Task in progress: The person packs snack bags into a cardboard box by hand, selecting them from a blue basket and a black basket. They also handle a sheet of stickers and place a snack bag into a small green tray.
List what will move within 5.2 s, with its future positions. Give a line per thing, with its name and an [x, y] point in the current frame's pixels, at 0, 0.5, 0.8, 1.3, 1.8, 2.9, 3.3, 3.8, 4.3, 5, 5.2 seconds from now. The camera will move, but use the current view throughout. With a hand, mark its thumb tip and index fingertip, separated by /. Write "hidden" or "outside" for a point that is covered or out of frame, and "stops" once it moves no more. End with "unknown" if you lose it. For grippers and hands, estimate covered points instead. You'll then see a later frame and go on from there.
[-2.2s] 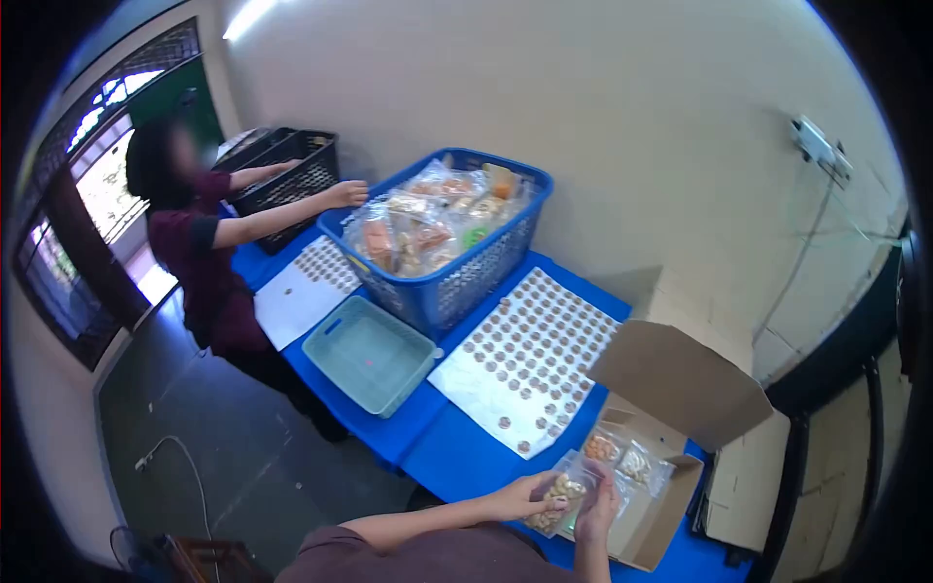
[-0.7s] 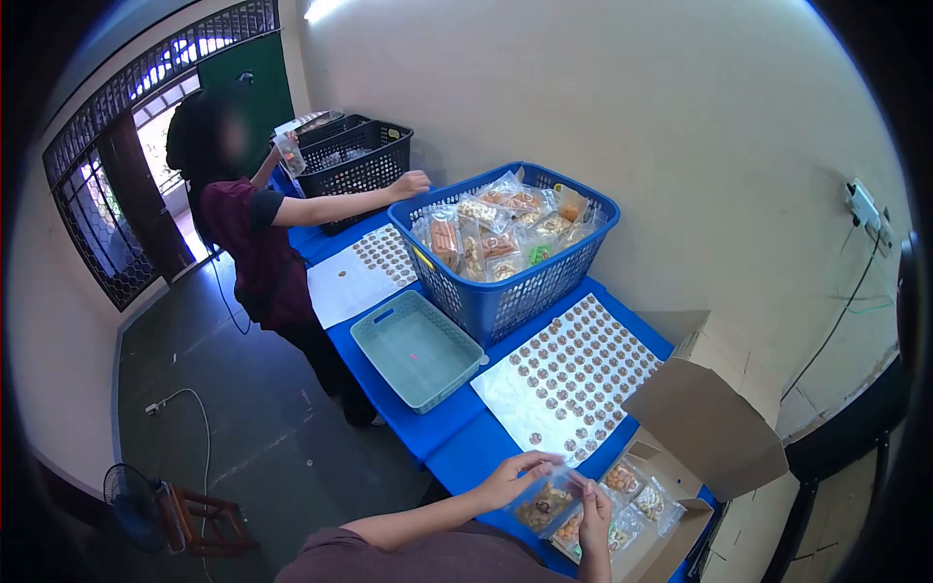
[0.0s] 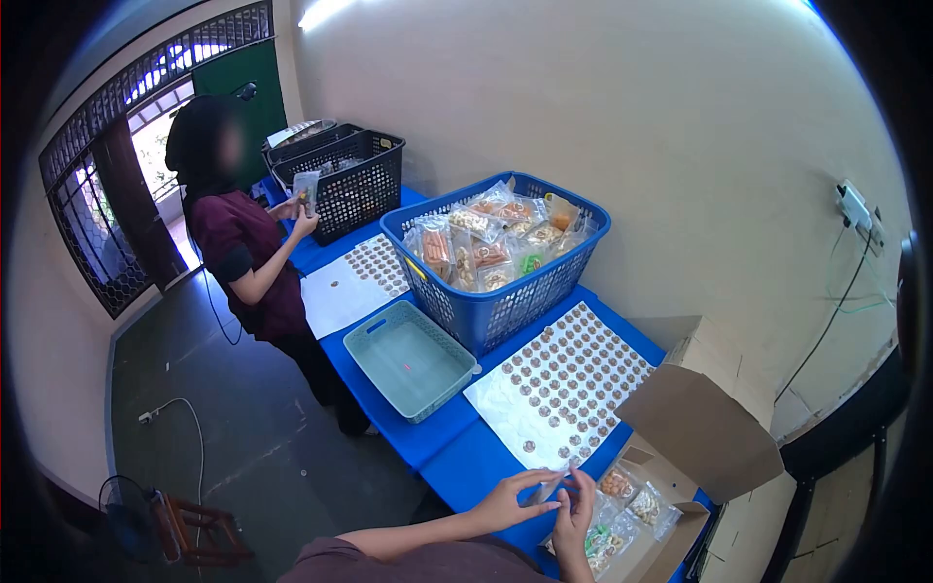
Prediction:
clear bag of pale yellow snacks: [548, 491] [545, 508] [562, 474] [549, 490] [527, 519] [550, 503] [579, 504] [580, 527] [575, 528] hidden hidden
left hand: [555, 507]/[561, 473] [547, 488]/[555, 475] [557, 511]/[558, 466] [547, 489]/[552, 475] [547, 488]/[548, 484] [548, 471]/[561, 479] [547, 474]/[561, 467] [491, 438]/[503, 426] [438, 425]/[448, 417] [358, 323]/[371, 314] [390, 265]/[396, 254]
right hand: [560, 491]/[569, 468] [590, 486]/[584, 472] [597, 487]/[585, 466] [560, 494]/[559, 481] [564, 495]/[550, 493] [571, 510]/[578, 494] [581, 525]/[584, 513] [591, 523]/[600, 514] [583, 523]/[606, 507] [472, 334]/[488, 305] [403, 270]/[413, 244]

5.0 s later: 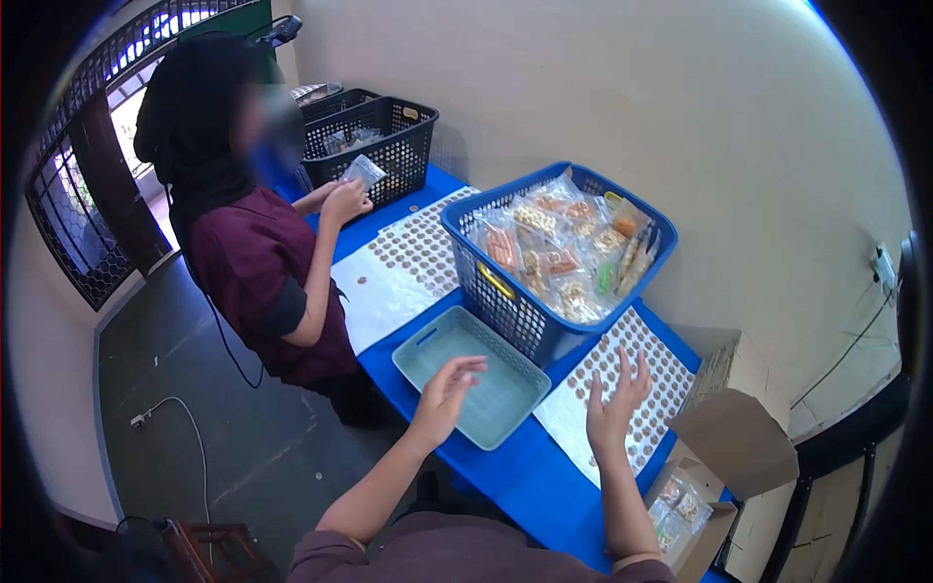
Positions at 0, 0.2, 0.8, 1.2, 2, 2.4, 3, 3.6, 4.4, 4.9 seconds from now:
clear bag of orange stick snacks: [499, 246] [499, 246] [495, 224] [493, 223] [508, 164] [524, 493] [533, 529] [403, 578] outside outside
left hand: [469, 375]/[482, 361] [498, 293]/[505, 279] [480, 237]/[489, 237] [477, 227]/[486, 234] [507, 419]/[508, 388] [552, 532]/[537, 491] [544, 550]/[533, 511] outside/[394, 565] outside outside/[589, 581]
right hand: [600, 381]/[622, 351] [520, 304]/[535, 271] [495, 262]/[501, 237] [502, 257]/[519, 217] [504, 194]/[516, 175] [576, 500]/[569, 495] [594, 552]/[597, 521] outside outside/[443, 580] outside/[607, 581]

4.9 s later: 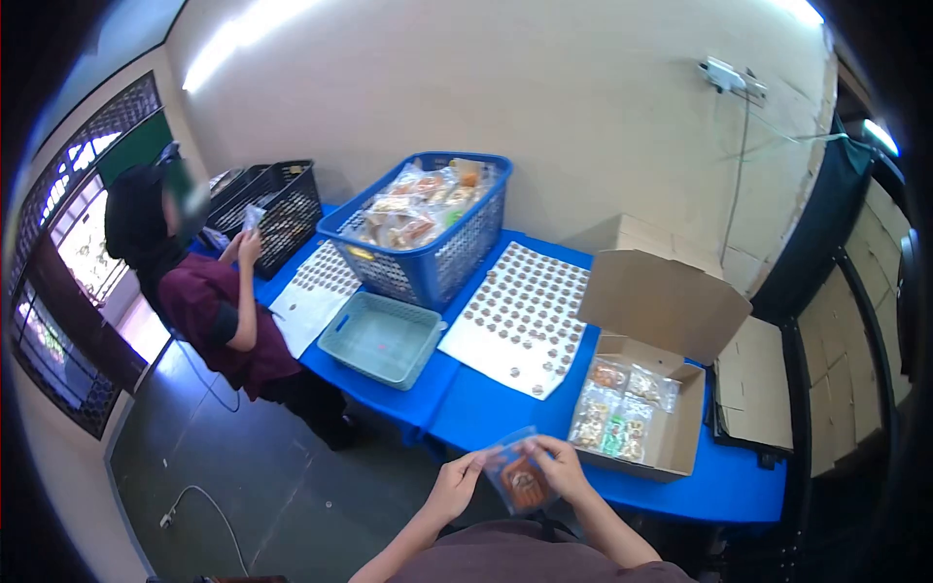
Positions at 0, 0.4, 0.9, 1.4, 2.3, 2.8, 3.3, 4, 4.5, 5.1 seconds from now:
clear bag of orange stick snacks: [522, 477] [587, 429] [528, 464] [571, 440] [626, 439] [562, 393] [503, 379] [479, 377] [520, 335] [538, 343]
left hand: [484, 458]/[496, 452] [593, 447]/[563, 405] [533, 457]/[530, 448] [531, 440]/[535, 421] [607, 422]/[615, 414] [561, 401]/[561, 393] [504, 390]/[512, 380] [471, 368]/[478, 354] [522, 361]/[524, 340] [530, 369]/[508, 333]
right hand: [528, 445]/[518, 450] [582, 445]/[574, 425] [540, 444]/[533, 404] [582, 417]/[568, 419] [629, 412]/[622, 409] [584, 364]/[575, 357] [516, 377]/[514, 365] [512, 355]/[496, 362] [531, 357]/[536, 337] [575, 334]/[558, 328]

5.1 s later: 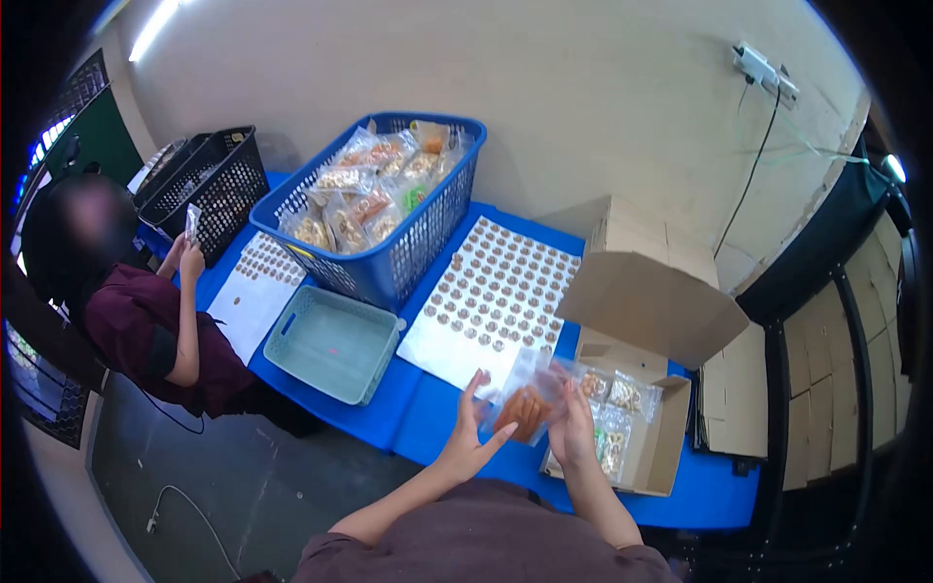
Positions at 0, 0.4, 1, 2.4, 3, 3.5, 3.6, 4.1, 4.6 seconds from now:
clear bag of orange stick snacks: [523, 408] [489, 412] [573, 416] [628, 460] stops
left hand: [511, 426]/[483, 375] [495, 419]/[489, 394] [509, 418]/[519, 403] [509, 399]/[523, 391] [369, 242]/[381, 227] [360, 238]/[360, 214] [377, 233]/[375, 204] [376, 259]/[375, 251] [372, 254]/[379, 224]
right hand: [567, 383]/[546, 369] [527, 413]/[531, 378] [585, 407]/[576, 395] [629, 449]/[649, 439] [656, 430]/[660, 424] [678, 426]/[703, 425] [675, 428]/[698, 427] [665, 432]/[687, 424] [664, 447]/[685, 430]

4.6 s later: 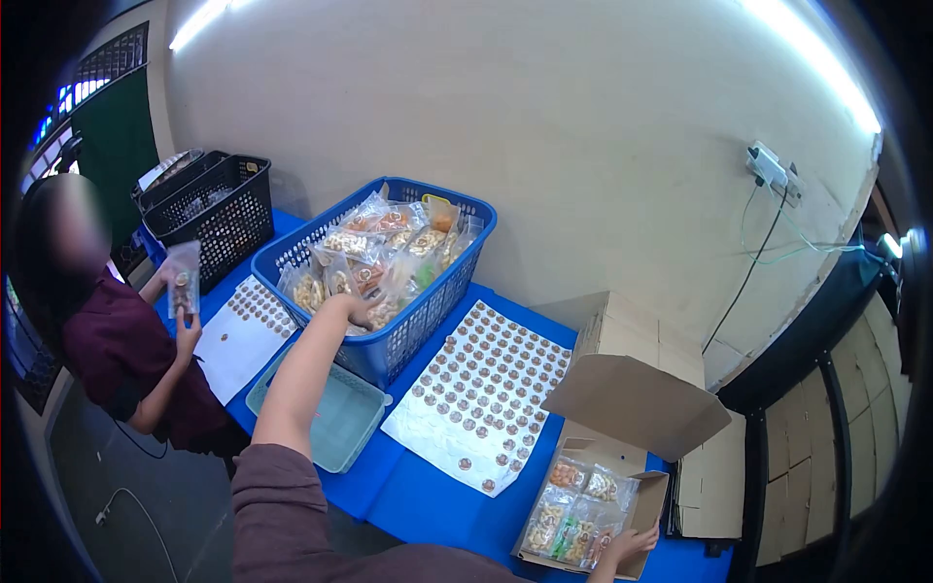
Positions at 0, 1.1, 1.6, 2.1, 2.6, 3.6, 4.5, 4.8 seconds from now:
clear bag of cream-colored snack pieces: [383, 308] [388, 302] [394, 288] [395, 285] [391, 291] [391, 292] [391, 257] [386, 256]
left hand: [369, 329]/[380, 299] [380, 328]/[371, 324] [380, 337]/[373, 335] [386, 348]/[394, 334] [380, 344]/[387, 333] [363, 329]/[370, 323] [372, 243]/[368, 242] [363, 238]/[358, 249]
right hand: [637, 536]/[658, 520] [640, 536]/[660, 526] [642, 535]/[659, 527] [638, 530]/[638, 527] [641, 527]/[640, 524] [645, 525]/[649, 523] [647, 529]/[655, 527] [647, 530]/[656, 527]

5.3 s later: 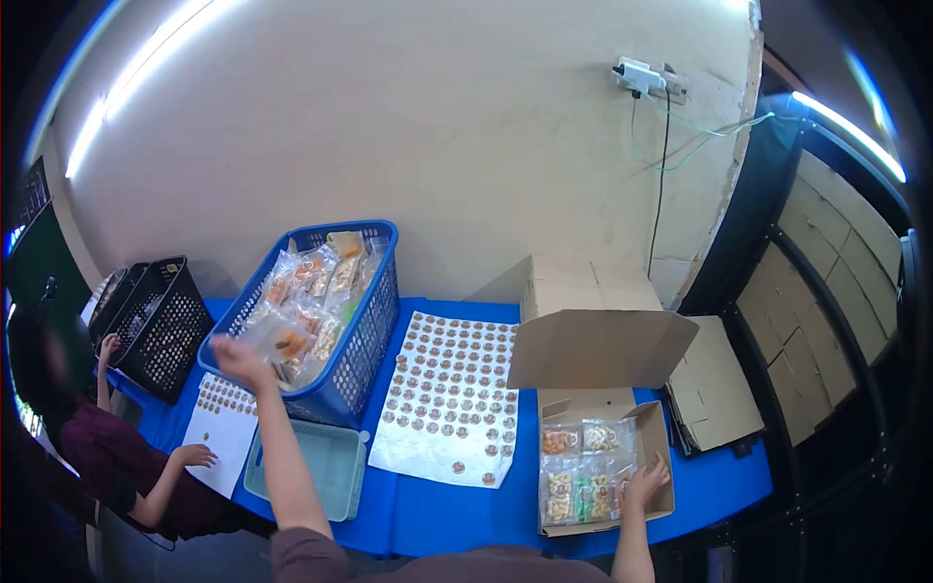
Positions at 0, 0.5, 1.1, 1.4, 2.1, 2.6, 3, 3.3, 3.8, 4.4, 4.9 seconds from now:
clear bag of round orange snacks: [283, 341] [452, 526] [508, 480] [543, 455] [522, 480] [528, 486] [527, 484] [525, 494] [520, 485] [521, 482] [504, 487]
left hand: [218, 342]/[229, 336] [421, 503]/[418, 510] [444, 507]/[444, 469] [402, 469]/[417, 448] [532, 489]/[525, 458] [526, 486]/[534, 488] [524, 484]/[530, 487] [535, 503]/[524, 498] [516, 484]/[513, 485] [519, 495]/[512, 460] [509, 489]/[507, 479]
right hand: [650, 468]/[659, 454] [517, 495]/[516, 444] [516, 492]/[506, 495] [567, 466]/[553, 466] [554, 486]/[543, 485] [542, 484]/[537, 468] [543, 479]/[535, 471] [541, 479]/[534, 472] [539, 478]/[526, 483] [535, 479]/[521, 459] [522, 483]/[515, 477]

